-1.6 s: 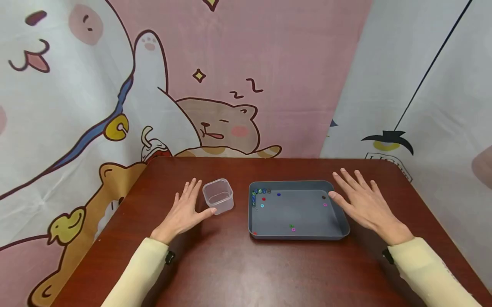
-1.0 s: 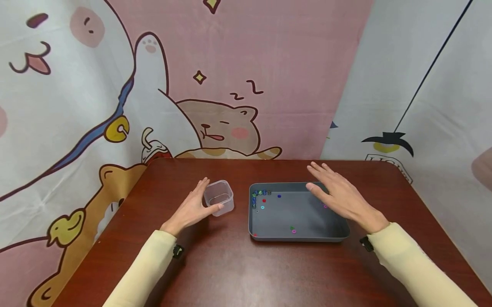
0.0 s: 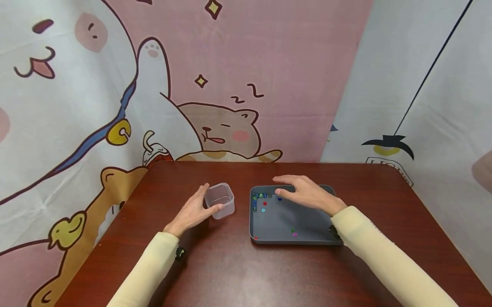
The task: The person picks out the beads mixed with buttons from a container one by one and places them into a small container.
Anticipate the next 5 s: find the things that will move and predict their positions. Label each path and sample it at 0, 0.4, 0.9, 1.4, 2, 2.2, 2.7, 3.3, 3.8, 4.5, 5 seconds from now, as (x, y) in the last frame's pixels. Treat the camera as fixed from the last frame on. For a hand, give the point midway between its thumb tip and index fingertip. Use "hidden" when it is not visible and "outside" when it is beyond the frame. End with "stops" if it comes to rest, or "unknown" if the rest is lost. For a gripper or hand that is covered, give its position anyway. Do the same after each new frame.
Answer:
dark brown bead: (271, 195) hidden hidden hidden (269, 199) (268, 196) (249, 183) (232, 186) (225, 191) (218, 202) (218, 202)
right hand: (280, 187) (275, 196) (275, 198) (273, 198) (276, 201) (273, 198) (254, 186) (238, 187) (229, 192) (243, 185) (263, 181)

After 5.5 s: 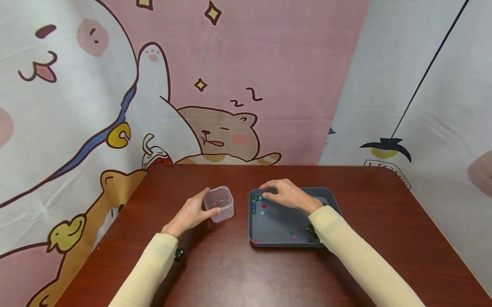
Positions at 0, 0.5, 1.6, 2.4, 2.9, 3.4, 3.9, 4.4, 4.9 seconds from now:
dark blue bead: hidden hidden hidden (265, 201) (264, 199) (261, 191) (250, 186) (241, 187) (232, 188)
right hand: (266, 193) (266, 199) (269, 204) (271, 205) (271, 200) (267, 192) (256, 188) (245, 189) (237, 189)

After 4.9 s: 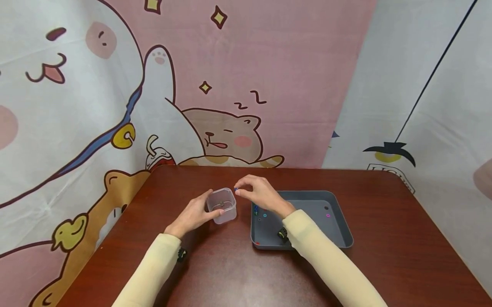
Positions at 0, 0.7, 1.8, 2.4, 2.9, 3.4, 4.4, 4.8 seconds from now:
dark blue bead: (235, 189) (230, 196) (224, 204) stops
right hand: (240, 191) (235, 197) (254, 191) (267, 196) (268, 201) (266, 204) (270, 207) (271, 208)

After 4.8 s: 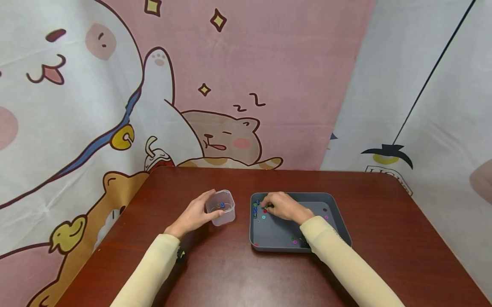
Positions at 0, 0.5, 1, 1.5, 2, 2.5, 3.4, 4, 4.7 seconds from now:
light green bead: (263, 206) (262, 205) (260, 198) (257, 191) (249, 188) (240, 186) (228, 196) (227, 204) (227, 204)
right hand: (269, 209) (269, 207) (266, 199) (262, 193) (254, 189) (244, 188) (232, 197) (236, 196) (256, 195)

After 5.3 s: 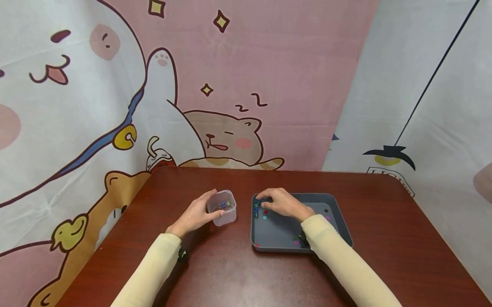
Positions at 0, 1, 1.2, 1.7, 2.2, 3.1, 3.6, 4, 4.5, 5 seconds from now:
pale blue bead: hidden hidden (259, 205) (259, 207) (261, 205) (257, 188) (249, 185) (244, 183) (239, 188) (234, 191)
right hand: (264, 203) (264, 207) (264, 208) (265, 210) (267, 207) (262, 189) (254, 186) (248, 186) (244, 190) (239, 192)

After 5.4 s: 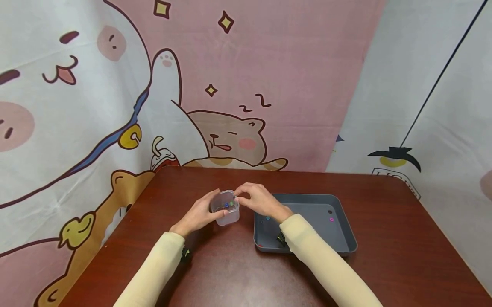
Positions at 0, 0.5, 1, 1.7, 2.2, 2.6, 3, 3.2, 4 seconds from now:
right hand: (240, 199) (239, 200) (251, 196) (269, 198) (271, 204) (271, 205) (271, 206) stops

